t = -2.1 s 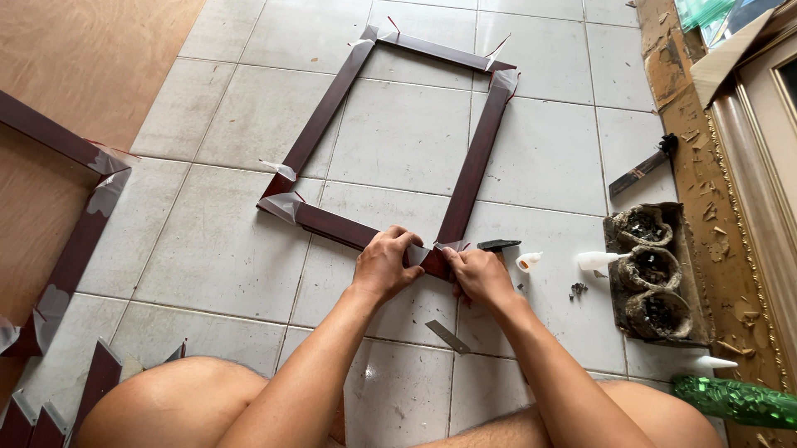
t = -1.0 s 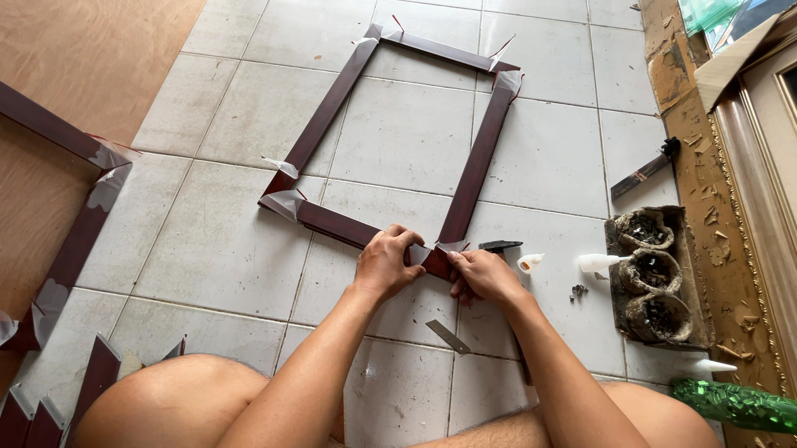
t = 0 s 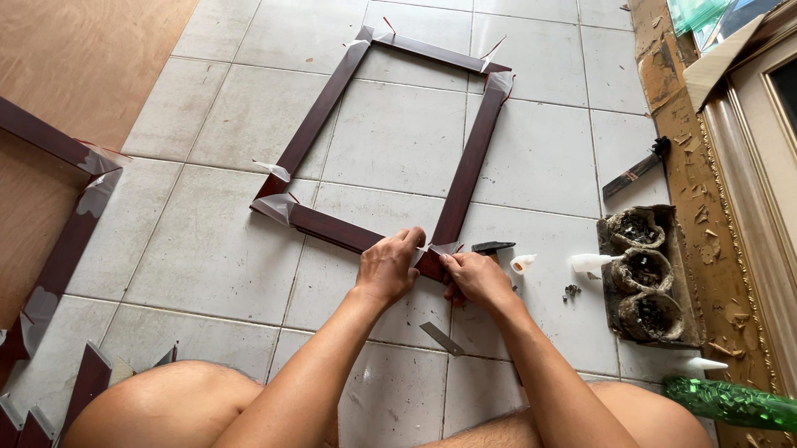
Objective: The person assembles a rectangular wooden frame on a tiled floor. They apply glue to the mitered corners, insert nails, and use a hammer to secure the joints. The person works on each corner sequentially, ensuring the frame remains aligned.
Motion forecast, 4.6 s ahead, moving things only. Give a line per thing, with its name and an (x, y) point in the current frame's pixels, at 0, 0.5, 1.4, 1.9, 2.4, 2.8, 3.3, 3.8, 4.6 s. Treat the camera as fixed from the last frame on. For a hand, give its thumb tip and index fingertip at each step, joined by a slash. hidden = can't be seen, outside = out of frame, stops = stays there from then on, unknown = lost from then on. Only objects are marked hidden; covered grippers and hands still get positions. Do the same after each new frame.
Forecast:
small white glue bottle: (522, 263) (522, 263) (522, 263) (512, 252) (466, 296) (464, 301) (463, 299) stops
left hand: (415, 273)/(419, 247) (420, 276)/(419, 250) (428, 279)/(446, 268) stops
right hand: (443, 258)/(442, 284) (444, 258)/(443, 283) (465, 288)/(452, 280) (513, 252)/(518, 247) (462, 307)/(467, 293) (463, 307)/(465, 301) (461, 304)/(465, 299) stops

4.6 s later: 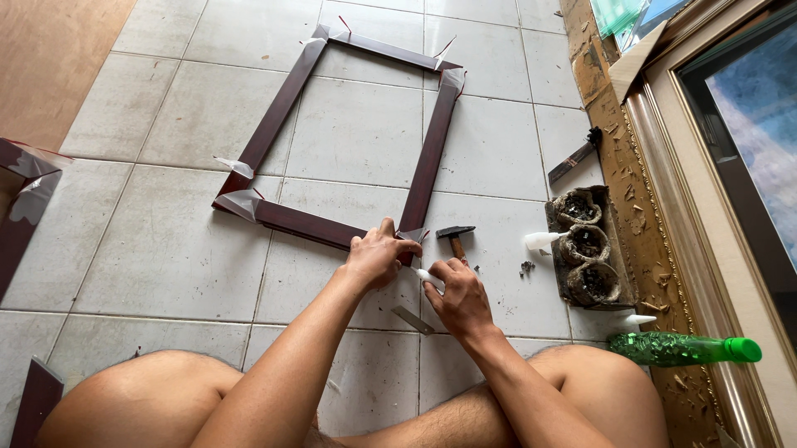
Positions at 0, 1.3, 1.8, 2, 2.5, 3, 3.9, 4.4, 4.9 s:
small white glue bottle: (430, 277) (492, 245) stops
right hand: (429, 283)/(430, 279) (482, 251)/(496, 230) (493, 261)/(522, 232) (456, 265)/(461, 250) (422, 273)/(422, 263) (422, 269)/(421, 261) (418, 270)/(415, 261) (424, 279)/(414, 274) (427, 279)/(415, 277)

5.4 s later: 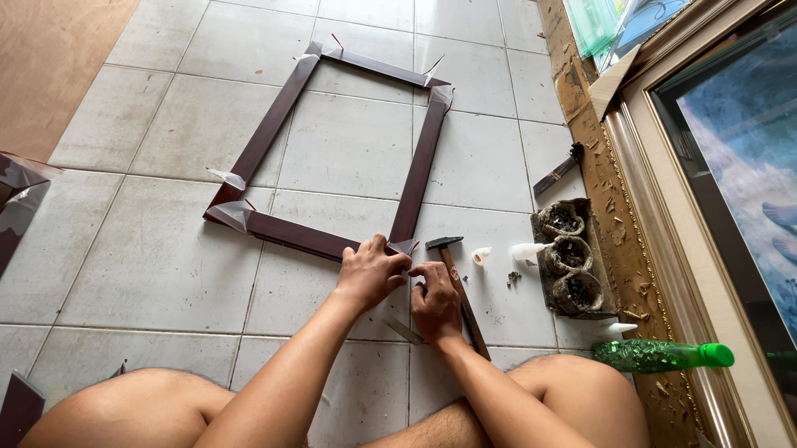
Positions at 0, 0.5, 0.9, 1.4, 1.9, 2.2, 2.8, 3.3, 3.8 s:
left hand: (402, 280)/(405, 268) (396, 288)/(407, 227) (374, 255)/(368, 227) (343, 268)/(359, 240) (331, 259)/(357, 239) (356, 276)/(369, 238) (386, 274)/(387, 250) (389, 276)/(396, 250) (390, 275)/(404, 259)

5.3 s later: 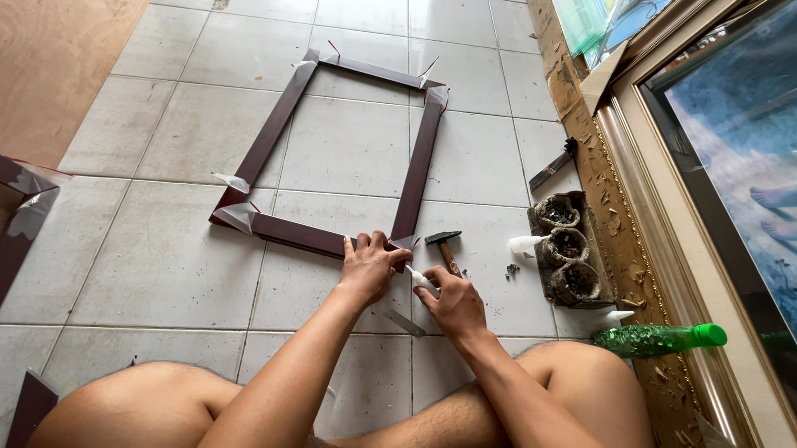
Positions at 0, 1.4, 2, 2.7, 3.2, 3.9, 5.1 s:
small white glue bottle: (422, 281) (423, 280) (423, 280) (486, 257) stops
right hand: (420, 290)/(424, 276) (418, 284)/(421, 278) (417, 282)/(420, 275) (478, 262)/(499, 242) (477, 266)/(498, 243) (412, 274)/(415, 269) (423, 266)/(426, 280)

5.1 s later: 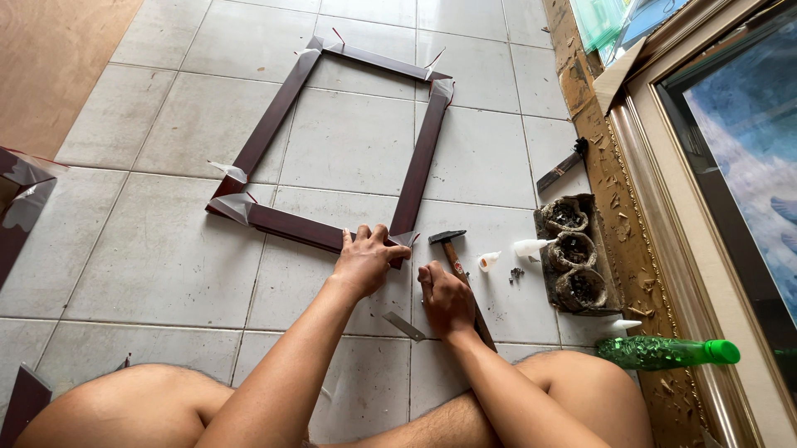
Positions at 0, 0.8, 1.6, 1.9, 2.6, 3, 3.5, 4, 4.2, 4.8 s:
dark maroon wooden frame: (336, 149) (337, 150) (336, 147) (337, 147) (323, 123) (324, 123) (320, 130) stops
flat metal cutter blade: (403, 326) (403, 326) (403, 326) (403, 326) (403, 326) (403, 326) (396, 322) (409, 239) (399, 251) (392, 256)
left hand: (386, 266)/(405, 255) (387, 266)/(404, 255) (397, 267)/(405, 253) (399, 269)/(406, 254) (367, 244)/(377, 224) (370, 246)/(368, 237) (337, 332)/(359, 285) (352, 310)/(355, 286) (352, 304)/(357, 283) (355, 303)/(360, 283)
right hand: (424, 267)/(427, 281) (422, 267)/(427, 281) (421, 268)/(428, 283) (421, 268)/(428, 282) (421, 267)/(427, 282) (414, 273)/(424, 285) (408, 330)/(408, 311) (413, 251)/(412, 237) (406, 256)/(399, 248) (404, 262)/(395, 256)

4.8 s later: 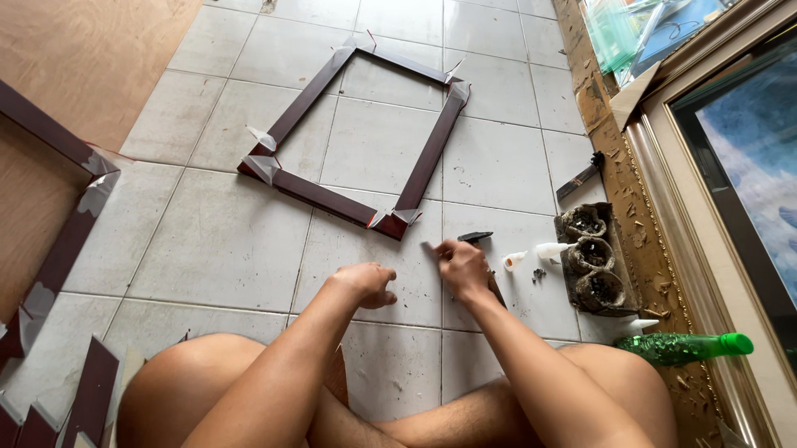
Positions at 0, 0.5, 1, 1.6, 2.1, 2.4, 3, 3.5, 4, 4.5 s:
dark maroon wooden frame: (361, 136) (361, 136) (361, 136) (361, 136) (359, 130) (359, 130) (356, 132) (361, 136) (351, 153) (350, 153)
flat metal cutter blade: (430, 251) (413, 285) (390, 316) (395, 304) stops
left hand: (392, 295)/(395, 278) (395, 302)/(394, 283) (380, 288)/(379, 276) (377, 264)/(373, 232) (364, 219)/(336, 219) (350, 208)/(330, 224) (362, 235)/(359, 198) (378, 235)/(368, 208) (395, 260)/(389, 235) (395, 260)/(395, 236)
right hand: (440, 257)/(432, 251) (424, 292)/(413, 285) (400, 320)/(393, 316) (396, 291)/(400, 294) (373, 223)/(370, 195) (380, 223)/(374, 190) (401, 198)/(399, 188) (400, 200)/(399, 193) (408, 218)/(401, 204) (409, 216)/(401, 203)

